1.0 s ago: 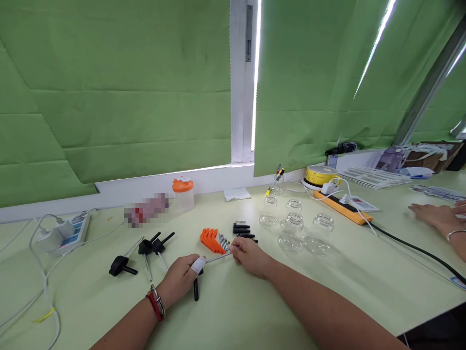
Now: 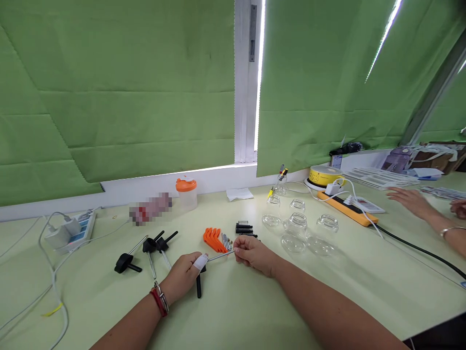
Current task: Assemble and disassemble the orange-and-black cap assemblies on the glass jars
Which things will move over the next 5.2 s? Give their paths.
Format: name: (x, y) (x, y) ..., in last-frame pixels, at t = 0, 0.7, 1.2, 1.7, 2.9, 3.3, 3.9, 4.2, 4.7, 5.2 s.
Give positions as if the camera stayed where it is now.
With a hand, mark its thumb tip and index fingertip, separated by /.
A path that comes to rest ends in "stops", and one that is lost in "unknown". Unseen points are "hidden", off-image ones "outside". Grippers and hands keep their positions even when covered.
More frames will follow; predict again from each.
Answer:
black cap with metal tube: (201, 268) (201, 270) (201, 270) (200, 271) (153, 237) (113, 253) (113, 262) (113, 267) stops
black cap with metal tube: (162, 244) (162, 244) (162, 244) (162, 244) (162, 244) (162, 244) (162, 244) (162, 244) (174, 257) (188, 268)
left hand: (207, 257)/(200, 270) (207, 258)/(199, 270) (207, 257)/(199, 270) (207, 257)/(200, 270) (164, 234)/(162, 238) (119, 245)/(118, 253) (139, 245)/(135, 243) (153, 255)/(171, 237) (179, 256)/(185, 248) (185, 277)/(193, 271)
right hand: (232, 249)/(236, 252) (232, 249)/(237, 255) (233, 252)/(236, 253) (233, 251)/(236, 253) (232, 246)/(232, 257) (232, 247)/(232, 260) (232, 248)/(233, 259) (239, 242)/(235, 241) (237, 247)/(233, 243) (239, 251)/(242, 254)

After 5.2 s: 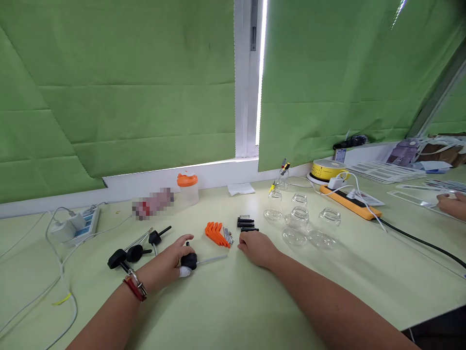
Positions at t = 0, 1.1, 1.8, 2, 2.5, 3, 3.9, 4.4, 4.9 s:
black cap with metal tube: (190, 261) (201, 255) (203, 261) stops
left hand: (187, 269)/(195, 263) (212, 266)/(209, 259) (214, 253)/(211, 262) stops
right hand: (241, 244)/(243, 247) (235, 240)/(235, 240) (235, 238)/(240, 243) (235, 235)/(240, 246) (235, 232)/(239, 249) (237, 231)/(237, 242) (236, 240)/(238, 247) stops

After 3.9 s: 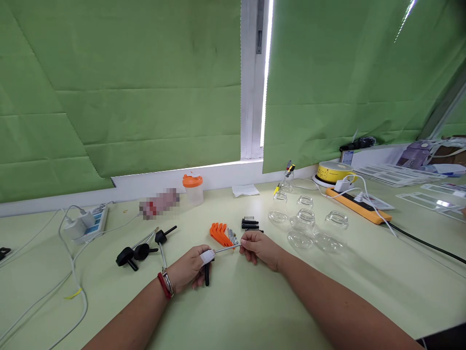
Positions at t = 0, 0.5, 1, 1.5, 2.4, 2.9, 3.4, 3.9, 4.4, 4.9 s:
black cap with metal tube: (208, 260) (207, 260) (208, 260) (207, 260) (207, 261) (186, 242) (179, 245) stops
black cap with metal tube: (161, 237) (161, 237) (161, 237) (161, 237) (161, 237) (161, 237) (161, 237) (163, 238) (165, 230) (194, 251)
left hand: (217, 252)/(213, 262) (217, 252)/(214, 261) (217, 251)/(214, 262) (216, 251)/(213, 262) (219, 269)/(214, 265) (192, 237)/(185, 243) (162, 233)/(164, 229) (165, 242)/(165, 227) (172, 233)/(169, 219) (202, 258)/(200, 250)
right hand: (240, 241)/(243, 248) (240, 242)/(243, 247) (239, 240)/(243, 247) (239, 242)/(242, 248) (238, 244)/(242, 249) (237, 243)/(239, 251) (244, 238)/(236, 230) (244, 243)/(234, 238) (248, 243)/(238, 240) (248, 246)/(243, 244)

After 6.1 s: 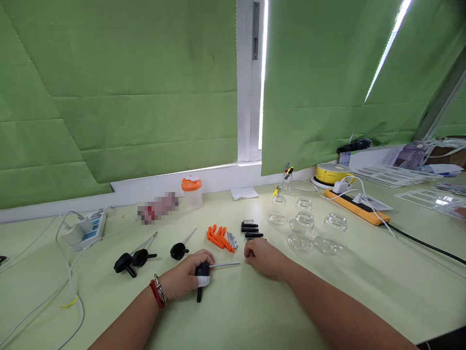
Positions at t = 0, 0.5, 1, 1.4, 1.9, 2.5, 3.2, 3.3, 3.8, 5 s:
left hand: (208, 281)/(214, 273) (214, 277)/(216, 269) stops
right hand: (251, 261)/(248, 261) (244, 254)/(243, 250) (242, 254)/(243, 250) (243, 256)/(245, 251) (243, 253)/(244, 252) (241, 252)/(245, 257) (239, 242)/(244, 258) (240, 247)/(242, 252) (240, 243)/(245, 258) (240, 246)/(245, 258)

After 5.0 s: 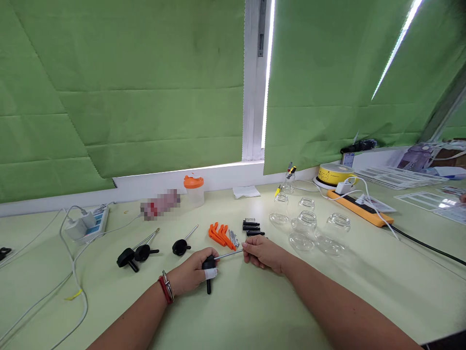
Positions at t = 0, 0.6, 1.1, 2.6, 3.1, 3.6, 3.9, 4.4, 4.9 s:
black cap with metal tube: (210, 264) (209, 264) (209, 265) (166, 238) (161, 242) (163, 245) stops
black plastic lever piece: (256, 233) (256, 233) (256, 233) (256, 233) (255, 240) (253, 243) (242, 245) (220, 257) (212, 257)
left hand: (218, 271)/(219, 265) (218, 272)/(218, 265) (218, 272)/(219, 266) (168, 239)/(169, 235) (170, 234)/(170, 238) (173, 237)/(171, 238) (203, 244)/(202, 232) (220, 255)/(221, 260) (221, 261)/(217, 264)
right hand: (242, 244)/(247, 256) (241, 244)/(245, 255) (241, 251)/(245, 257) (259, 229)/(260, 232) (262, 244)/(258, 240) (258, 246)/(256, 244) (247, 251)/(245, 249) (253, 235)/(249, 234) (260, 241)/(253, 241)

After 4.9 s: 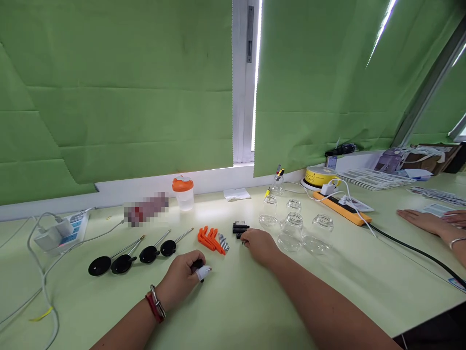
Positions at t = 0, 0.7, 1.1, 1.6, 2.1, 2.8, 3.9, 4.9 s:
black plastic lever piece: (198, 264) (200, 267) (204, 270) (204, 271) (207, 269) stops
left hand: (209, 267)/(205, 270) (212, 274)/(208, 271) (213, 278)/(212, 274) (214, 273)/(212, 276) (217, 273)/(214, 275) (217, 275)/(216, 273) (219, 275)/(218, 272) (218, 276)/(216, 277)
right hand: (250, 244)/(243, 245) (238, 256)/(231, 256) (239, 257)/(234, 256) (241, 251)/(235, 248) (231, 256)/(229, 261) (224, 264)/(221, 269) (218, 261)/(207, 262) (235, 249)/(228, 246)

